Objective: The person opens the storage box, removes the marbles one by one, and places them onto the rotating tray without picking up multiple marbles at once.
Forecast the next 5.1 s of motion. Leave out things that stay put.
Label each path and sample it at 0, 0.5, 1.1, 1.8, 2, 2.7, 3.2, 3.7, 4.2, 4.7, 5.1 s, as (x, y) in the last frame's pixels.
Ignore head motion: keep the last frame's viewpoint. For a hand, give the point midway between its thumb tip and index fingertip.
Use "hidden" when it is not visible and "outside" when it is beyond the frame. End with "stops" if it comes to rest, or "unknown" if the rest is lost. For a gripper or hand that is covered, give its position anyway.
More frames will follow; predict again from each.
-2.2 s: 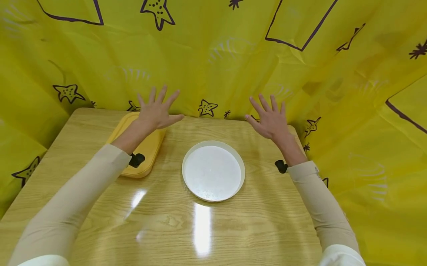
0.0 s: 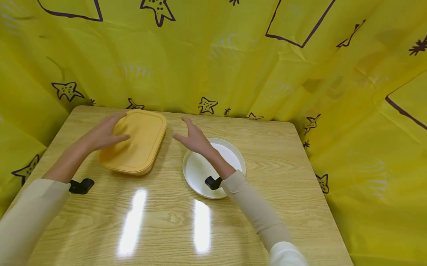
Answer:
yellow plastic storage box: (135, 148) (135, 148) (134, 148) (134, 147) (133, 147) (133, 148) (134, 148) (138, 149) (140, 152) (141, 160) (141, 165)
yellow plastic box lid: (133, 141) (133, 141) (133, 141) (133, 140) (133, 140) (132, 141) (134, 142) (137, 143) (139, 147) (140, 155) (140, 161)
left hand: (130, 124) (121, 128) (119, 133) (119, 134) (119, 133) (119, 135) (119, 135) (121, 136) (123, 141) (123, 149) (123, 156)
right hand: (180, 125) (164, 130) (160, 135) (160, 136) (161, 137) (160, 137) (161, 136) (165, 137) (169, 141) (169, 149) (169, 153)

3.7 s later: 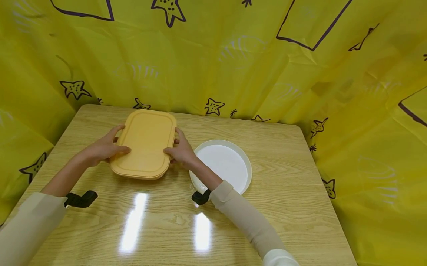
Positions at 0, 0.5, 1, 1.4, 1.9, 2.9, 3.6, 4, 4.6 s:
yellow plastic storage box: (145, 149) (148, 153) (148, 161) (148, 166) (148, 171) stops
yellow plastic box lid: (145, 143) (147, 148) (148, 156) (147, 162) (148, 168) stops
left hand: (129, 136) (131, 141) (130, 149) (130, 156) (131, 162) (131, 166) stops
right hand: (172, 138) (176, 142) (176, 150) (176, 154) (177, 159) (177, 162) (173, 164) (167, 169) (163, 176)

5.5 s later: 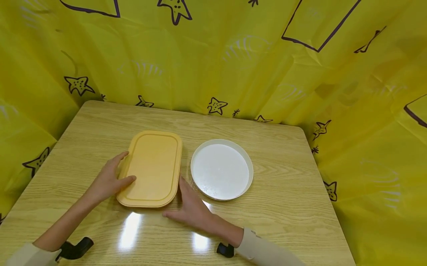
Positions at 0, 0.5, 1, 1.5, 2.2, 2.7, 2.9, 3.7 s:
yellow plastic box lid: (151, 168) (151, 168) (151, 168) (151, 168) (151, 168) (150, 166) (149, 166) (144, 157)
left hand: (135, 164) (164, 189) (170, 199) (173, 197) (172, 197) (165, 193) (165, 192) (153, 175)

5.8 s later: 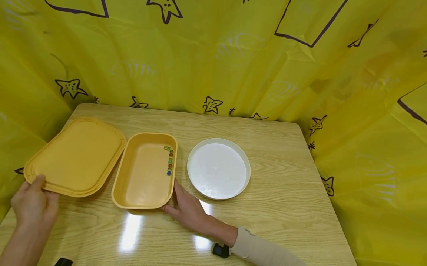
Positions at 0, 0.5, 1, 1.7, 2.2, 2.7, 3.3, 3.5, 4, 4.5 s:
right hand: (167, 189) (167, 190) (168, 190) (167, 190) (168, 189) (168, 189) (177, 191) (182, 190) (193, 186) (208, 188)

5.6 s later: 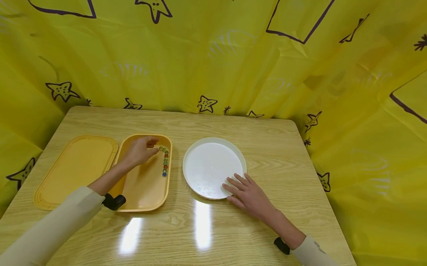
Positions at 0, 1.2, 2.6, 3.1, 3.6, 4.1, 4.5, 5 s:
yellow-green glass marble: (161, 149) (161, 147) (159, 147) (171, 139) (193, 137) (208, 140) (211, 145) (212, 149)
left hand: (161, 145) (163, 148) (162, 147) (174, 140) (196, 138) (211, 141) (214, 146) (215, 150)

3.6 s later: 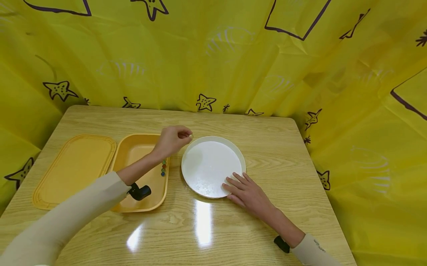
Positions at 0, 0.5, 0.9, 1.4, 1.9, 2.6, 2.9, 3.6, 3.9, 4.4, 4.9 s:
yellow-green glass marble: (191, 136) (206, 139) (210, 144) (211, 148) (210, 150) stops
left hand: (194, 137) (209, 140) (213, 145) (214, 149) (212, 150) (212, 151) (212, 149) (199, 140) (185, 139) (165, 143) (161, 144)

